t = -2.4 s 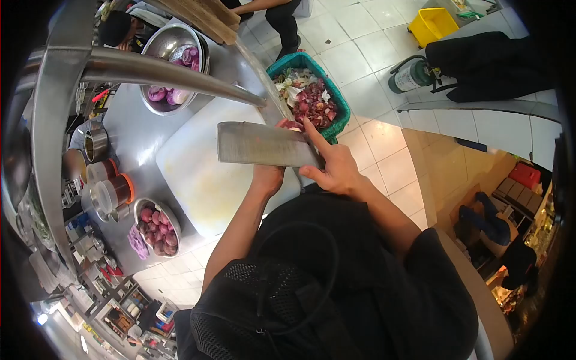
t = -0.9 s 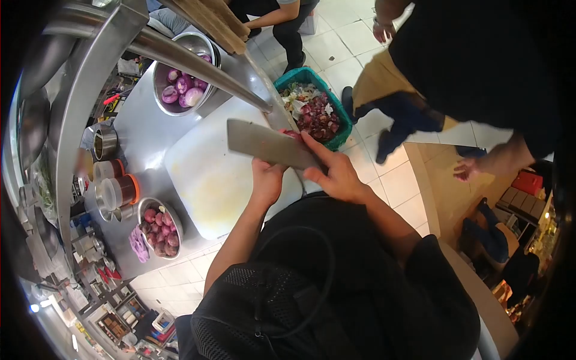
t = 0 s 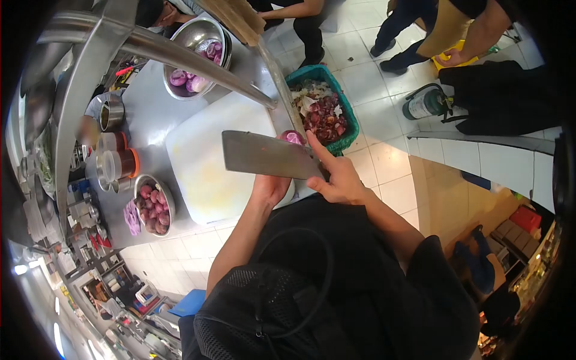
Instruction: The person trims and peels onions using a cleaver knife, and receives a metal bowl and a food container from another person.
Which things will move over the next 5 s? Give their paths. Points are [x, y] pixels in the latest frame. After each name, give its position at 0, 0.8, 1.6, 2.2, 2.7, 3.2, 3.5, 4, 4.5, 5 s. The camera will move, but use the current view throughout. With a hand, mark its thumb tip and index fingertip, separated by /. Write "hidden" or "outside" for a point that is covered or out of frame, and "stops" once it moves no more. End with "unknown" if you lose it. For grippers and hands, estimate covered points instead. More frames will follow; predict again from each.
steel cleaver: [272, 156] [298, 106] [286, 148] [307, 104] [318, 98] [282, 141] [293, 115] [288, 125] [283, 140] [320, 102]
red onion: [291, 140] [302, 144] [304, 138] [308, 140] [306, 136] [307, 130] [305, 138] [305, 135] [306, 131] [307, 139]
left hand: [274, 144]/[284, 133] [295, 144]/[295, 133] [295, 138]/[302, 128] [302, 134]/[307, 123] [304, 134]/[305, 123] [305, 130]/[310, 124] [307, 137]/[304, 125] [306, 140]/[305, 129] [308, 139]/[304, 126] [311, 143]/[302, 125]
right hand: [306, 178]/[315, 128] [339, 131]/[321, 126] [323, 169]/[322, 124] [336, 123]/[323, 122] [333, 121]/[329, 113] [315, 159]/[322, 114] [328, 139]/[316, 127] [323, 150]/[326, 116] [317, 159]/[323, 123] [340, 119]/[328, 121]

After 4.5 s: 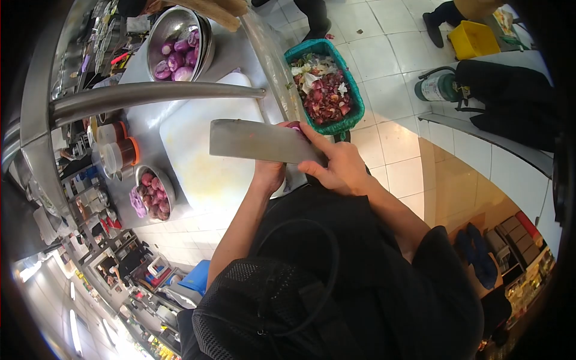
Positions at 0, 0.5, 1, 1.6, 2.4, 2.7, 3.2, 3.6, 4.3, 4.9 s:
steel cleaver: [264, 142] [309, 94] [260, 152] [314, 85] [264, 131] [309, 79] [286, 102] [257, 145] [303, 96] [270, 116]
red onion: [292, 129] [293, 138] [291, 131] [293, 136] [293, 123] [287, 138] [289, 136] [290, 127] [291, 139] [290, 143]
left hand: [293, 140]/[291, 121] [296, 145]/[289, 121] [296, 135]/[285, 119] [306, 147]/[289, 119] [294, 141]/[282, 121] [281, 137]/[276, 118] [281, 139]/[288, 119] [269, 143]/[286, 130] [283, 140]/[294, 126] [284, 139]/[289, 125]
right hand: [299, 166]/[311, 119] [330, 116]/[320, 114] [296, 174]/[313, 115] [337, 117]/[325, 107] [299, 161]/[305, 121] [335, 109]/[334, 134] [322, 132]/[315, 111] [300, 174]/[307, 115] [327, 128]/[318, 111] [318, 145]/[299, 132]

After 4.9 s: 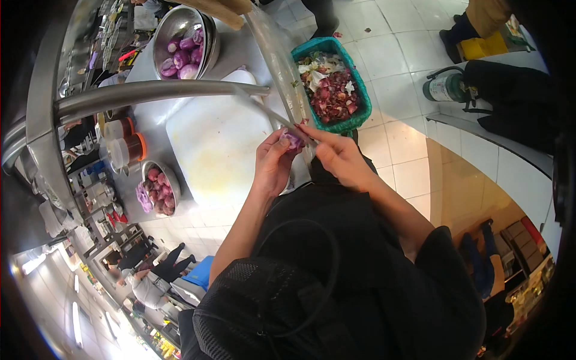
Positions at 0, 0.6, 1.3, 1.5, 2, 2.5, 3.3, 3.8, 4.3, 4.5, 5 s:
steel cleaver: [273, 113] [266, 141] [313, 88] [285, 112] [268, 141] [293, 103] [302, 95] [267, 143] [316, 92] [292, 104] [267, 140]
red onion: [292, 140] [299, 129] [299, 139] [295, 137] [296, 127] [297, 136] [296, 137] [299, 131] [298, 137] [296, 135] [300, 129]
left hand: [287, 137]/[293, 123] [290, 137]/[295, 119] [305, 148]/[297, 121] [305, 144]/[296, 118] [303, 146]/[290, 118] [305, 145]/[292, 119] [301, 147]/[289, 122] [308, 152]/[289, 120] [306, 147]/[289, 120] [307, 144]/[287, 117] [303, 146]/[291, 122]
right hand: [320, 143]/[302, 130] [309, 168]/[319, 112] [337, 121]/[322, 117] [326, 144]/[326, 113] [306, 170]/[317, 120] [326, 142]/[330, 109] [332, 130]/[331, 109] [308, 172]/[318, 118] [335, 123]/[324, 112] [329, 133]/[334, 103] [309, 168]/[317, 112]

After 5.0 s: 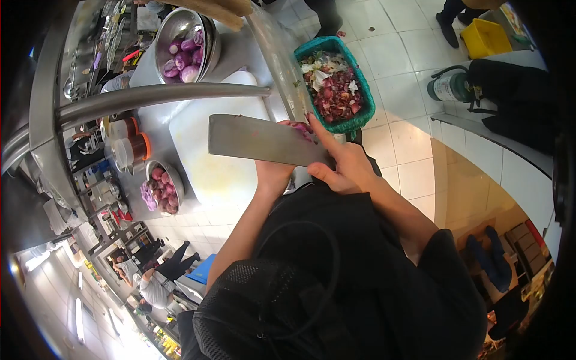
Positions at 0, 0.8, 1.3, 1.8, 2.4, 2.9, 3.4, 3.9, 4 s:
steel cleaver: [265, 141] [308, 83] [262, 154] [312, 99] [267, 150] [304, 101] [270, 134] [303, 102] [298, 107]
left hand: [302, 147]/[290, 123] [301, 149]/[293, 117] [289, 135]/[291, 117] [307, 151]/[295, 118] [299, 139]/[291, 118] [303, 143]/[293, 120] [302, 145]/[294, 123] [297, 149]/[288, 121] [294, 148]/[286, 121]
right hand: [307, 169]/[316, 113] [332, 118]/[334, 98] [301, 178]/[315, 115] [333, 118]/[321, 114] [304, 173]/[320, 115] [328, 138]/[330, 112] [308, 163]/[315, 119] [331, 122]/[315, 125] [325, 131]/[317, 118]

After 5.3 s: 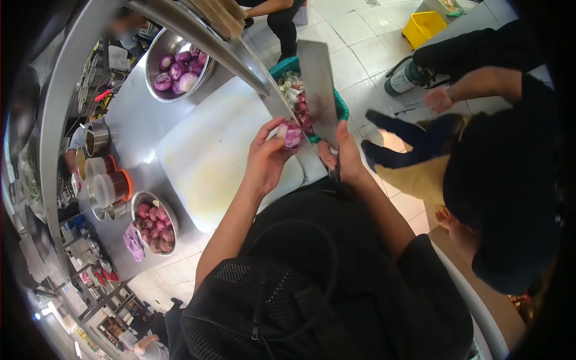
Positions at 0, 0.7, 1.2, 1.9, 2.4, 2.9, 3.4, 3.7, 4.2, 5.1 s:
steel cleaver: [319, 90] [287, 103] [316, 71] [292, 99] [292, 106] [305, 91] [291, 105] [289, 110] [306, 79] [309, 84]
red onion: [288, 135] [305, 112] [309, 113] [315, 101] [315, 103] [310, 116] [309, 108] [310, 109] [314, 118] [315, 117]
left hand: [281, 134]/[285, 117] [292, 112]/[296, 105] [305, 106]/[306, 106] [309, 108]/[304, 101] [312, 110]/[307, 101] [309, 112]/[305, 105] [310, 113]/[301, 104] [312, 113]/[301, 105] [321, 121]/[306, 105] [323, 125]/[308, 104]
right hand: [342, 120]/[310, 121] [329, 123]/[318, 97] [342, 81]/[343, 106] [333, 112]/[322, 85] [335, 118]/[323, 93] [339, 99]/[319, 98] [336, 117]/[324, 90] [332, 122]/[322, 97] [337, 92]/[321, 102] [341, 94]/[324, 103]

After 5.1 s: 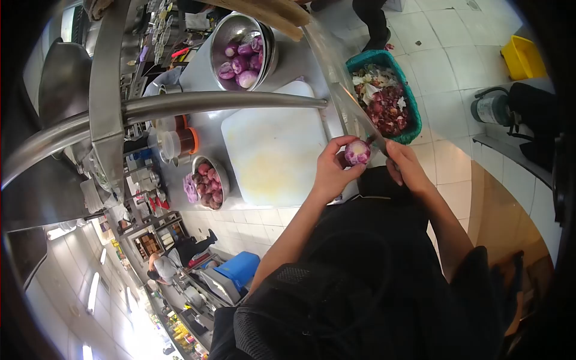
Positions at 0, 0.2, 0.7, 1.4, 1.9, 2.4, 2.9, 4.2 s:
steel cleaver: [362, 115] [364, 104] [331, 138] [342, 133] [368, 115] [345, 130] [367, 102] [354, 103]
red onion: [357, 153] [356, 151] [358, 138] [348, 152] [348, 155] [351, 149] [291, 145] hidden
left hand: [362, 164]/[354, 136] [362, 166]/[356, 130] [351, 151]/[346, 129] [350, 156]/[344, 135] [337, 156]/[348, 135] [352, 151]/[346, 133] [275, 144]/[292, 133] [220, 185]/[216, 176]
right hand: [388, 140]/[375, 137] [388, 134]/[378, 132] [368, 168]/[376, 130] [372, 160]/[363, 139] [387, 137]/[383, 120] [378, 157]/[367, 130] [388, 125]/[378, 121] [353, 124]/[348, 121]

